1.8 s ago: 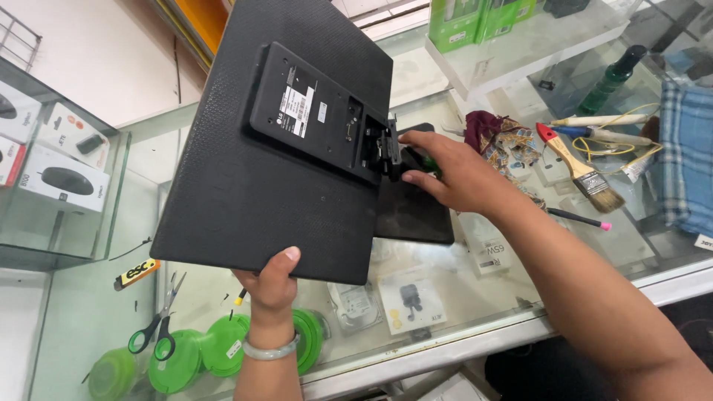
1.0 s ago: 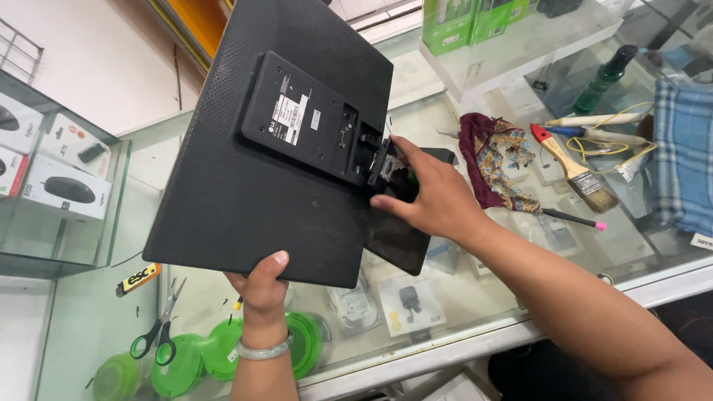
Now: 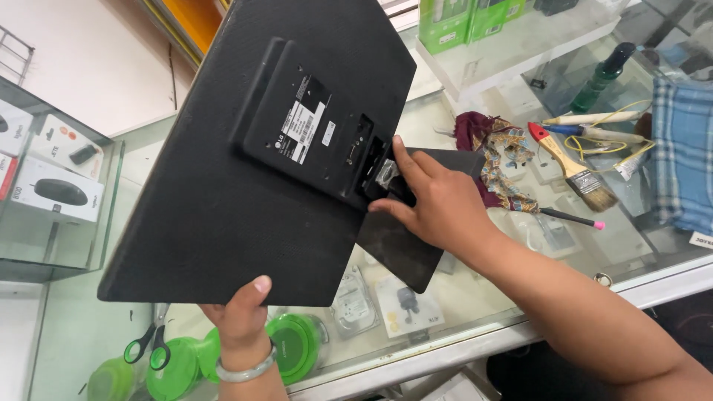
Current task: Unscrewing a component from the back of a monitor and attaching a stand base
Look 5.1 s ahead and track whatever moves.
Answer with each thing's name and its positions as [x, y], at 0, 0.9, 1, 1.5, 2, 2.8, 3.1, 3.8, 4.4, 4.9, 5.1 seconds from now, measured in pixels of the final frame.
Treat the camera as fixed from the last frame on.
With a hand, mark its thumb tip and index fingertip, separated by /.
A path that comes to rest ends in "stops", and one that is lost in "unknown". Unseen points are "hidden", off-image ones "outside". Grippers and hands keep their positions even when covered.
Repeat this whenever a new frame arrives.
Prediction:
black LG monitor: [273, 154] [270, 159] [267, 159] [257, 146] [271, 155] [291, 161] [279, 153] [291, 166] [318, 180] [341, 182] [369, 173]
black monitor stand with base: [407, 223] [392, 219] [387, 220] [389, 216] [391, 216] [388, 223] [389, 224] [385, 226] [383, 223] [379, 231] [393, 242]
left hand: [259, 279]/[198, 258] [262, 291]/[187, 265] [263, 291]/[197, 261] [239, 271]/[186, 249] [274, 286]/[212, 255] [279, 297]/[201, 262] [264, 283]/[190, 259] [279, 300]/[206, 274] [297, 302]/[282, 297] [292, 279]/[283, 263] [294, 307]/[305, 291]
right hand: [374, 207]/[394, 138] [370, 210]/[383, 144] [374, 202]/[379, 143] [387, 185]/[390, 136] [384, 185]/[397, 134] [373, 201]/[385, 166] [371, 199]/[381, 145] [363, 205]/[386, 147] [368, 209]/[386, 145] [374, 216]/[379, 164] [375, 217]/[380, 183]

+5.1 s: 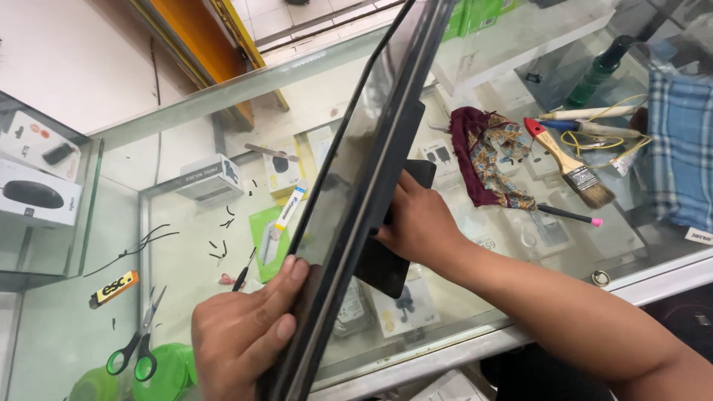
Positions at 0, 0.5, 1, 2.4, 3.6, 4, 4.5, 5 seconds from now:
black LG monitor: [362, 178] [317, 157] [329, 148] [280, 153] [293, 102] [295, 88] [292, 100] [294, 99]
black monitor stand with base: [388, 245] [375, 227] [379, 230] [378, 231] [358, 222] [353, 221] [365, 219] [366, 214]
left hand: [285, 325]/[296, 308] [281, 305]/[254, 304] [284, 306]/[257, 302] [250, 294]/[163, 249] [211, 201]/[198, 183] [297, 183]/[164, 196] [325, 211]/[317, 210] [338, 187]/[322, 182]
right hand: [368, 220]/[373, 185] [355, 216]/[376, 152] [353, 219]/[370, 162] [353, 218]/[377, 171] [372, 172]/[379, 154] [366, 171]/[374, 154] [364, 177]/[371, 158] [363, 177]/[369, 153]

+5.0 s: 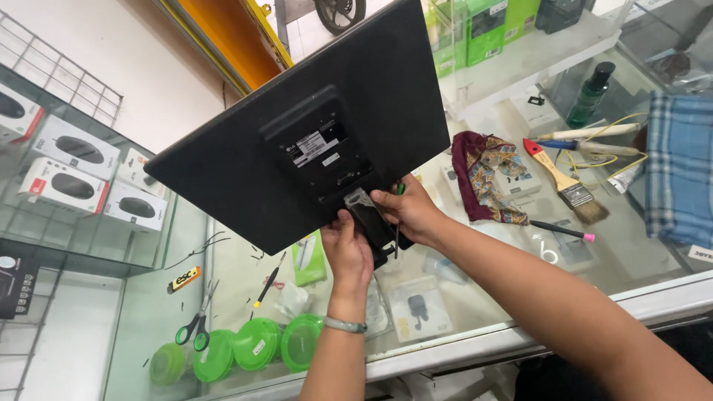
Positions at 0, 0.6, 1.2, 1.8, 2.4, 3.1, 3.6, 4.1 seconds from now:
black LG monitor: [312, 134] [311, 137] [310, 139] [327, 189] [275, 178] [279, 152] [210, 160] [250, 154]
black monitor stand with base: [373, 225] [373, 227] [369, 233] [355, 256] [344, 252] [353, 250] [340, 256] [346, 254]
green-handled screwdriver: [398, 214] [400, 214] [403, 220] [401, 257] [374, 202] [390, 194] [371, 219] [375, 227]
left hand: [344, 202]/[333, 198] [344, 203]/[334, 200] [265, 232]/[295, 200] [240, 266]/[260, 217] [234, 274]/[251, 236] [260, 253]/[251, 220] [203, 265]/[222, 226] [226, 253]/[247, 216]
right hand: [370, 194]/[377, 174] [371, 194]/[376, 174] [393, 162]/[401, 181] [373, 186]/[364, 197] [344, 206]/[349, 184] [368, 188]/[371, 174] [346, 221]/[348, 198] [349, 231]/[351, 209]

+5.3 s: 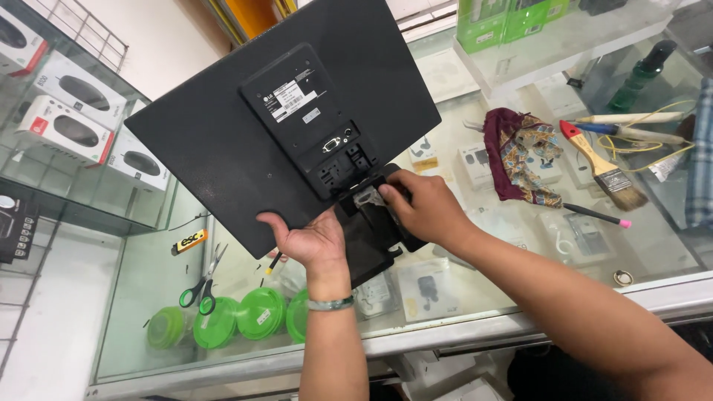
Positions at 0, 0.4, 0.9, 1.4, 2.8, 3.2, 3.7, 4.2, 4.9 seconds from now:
black LG monitor: [292, 117] [288, 117] [296, 111] [293, 116] [258, 120] [260, 115] [244, 128] [259, 127] [264, 124]
black monitor stand with base: [375, 225] [372, 224] [383, 228] [385, 231] [443, 200] [443, 204] [410, 213] [393, 215] [393, 215]
green-handled screwdriver: hidden [405, 206] [415, 192] [413, 194] hidden hidden hidden hidden hidden
maroon patterned cloth: [520, 156] [520, 156] [520, 156] [520, 156] [520, 156] [520, 156] [520, 156] [552, 133] [485, 171]
left hand: [257, 208]/[276, 180] [254, 210]/[274, 182] [259, 210]/[278, 181] [261, 219]/[270, 185] [234, 222]/[254, 186] [238, 219]/[256, 187] [225, 230]/[240, 198] [241, 232]/[249, 188] [245, 230]/[252, 187]
right hand: [383, 189]/[386, 184] [374, 208]/[377, 189] [388, 193]/[390, 172] [383, 199]/[390, 175] [445, 142]/[441, 142] [456, 146]/[446, 140] [403, 172]/[397, 167] [459, 135]/[474, 130] [450, 167]/[442, 161]

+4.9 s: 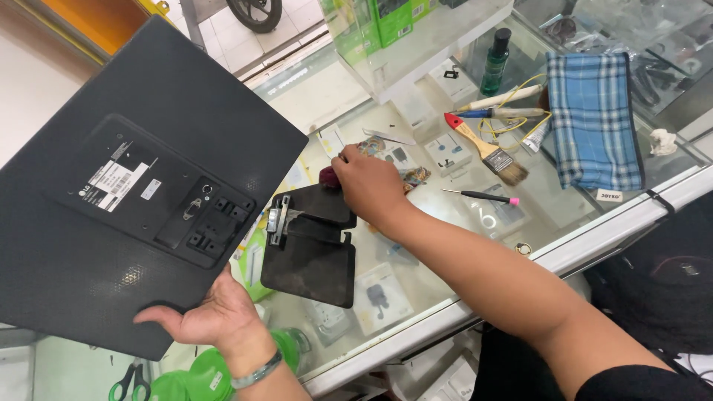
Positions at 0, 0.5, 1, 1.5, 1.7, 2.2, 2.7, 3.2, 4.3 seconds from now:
black LG monitor: [136, 192] [132, 185] [130, 188] [124, 193] [118, 193] [124, 194] stops
black monitor stand with base: [312, 243] [312, 243] [312, 243] [312, 243] [312, 243] [312, 243] [309, 251] [308, 252] [305, 256]
maroon patterned cloth: [384, 178] [364, 173] stops
left hand: [136, 314]/[146, 259] [131, 312]/[148, 266] [130, 309]/[146, 263] [137, 318]/[151, 259] [136, 319]/[152, 259] [130, 313]/[147, 268] [131, 308]/[148, 264] [131, 309]/[150, 263] [149, 296]/[156, 263]
right hand: [358, 179]/[348, 176] [454, 158]/[467, 162] [447, 145]/[455, 139] [444, 159]/[443, 155] [451, 143]/[439, 144] [314, 205]/[312, 163] [295, 251]/[283, 191] [297, 255]/[288, 193] [277, 268]/[286, 201]

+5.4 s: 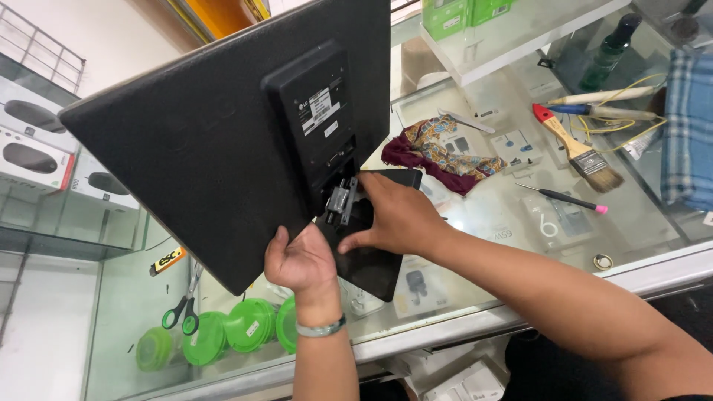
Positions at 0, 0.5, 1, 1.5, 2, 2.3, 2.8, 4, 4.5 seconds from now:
black LG monitor: [256, 134] [233, 136] [258, 136] [258, 129] [240, 128] [231, 129] [230, 129] [235, 137] [255, 132]
black monitor stand with base: [368, 234] [364, 232] [364, 231] [364, 231] [364, 232] [361, 231] [356, 230] [340, 238] [345, 246]
maroon patterned cloth: [439, 154] [439, 154] [439, 154] [409, 154] [436, 151] stops
left hand: [276, 228]/[267, 210] [256, 225]/[238, 208] [266, 216]/[253, 203] [269, 218]/[253, 203] [260, 222]/[245, 202] [252, 224]/[247, 200] [256, 224]/[248, 200] [262, 225]/[250, 201] [279, 228]/[273, 201]
right hand: [340, 252]/[357, 179] [350, 225]/[373, 198] [374, 170]/[383, 147] [412, 159]/[419, 142] [410, 224]/[393, 182] [393, 248]/[385, 194] [367, 250]/[387, 191] [316, 229]/[329, 188] [317, 221]/[334, 178]

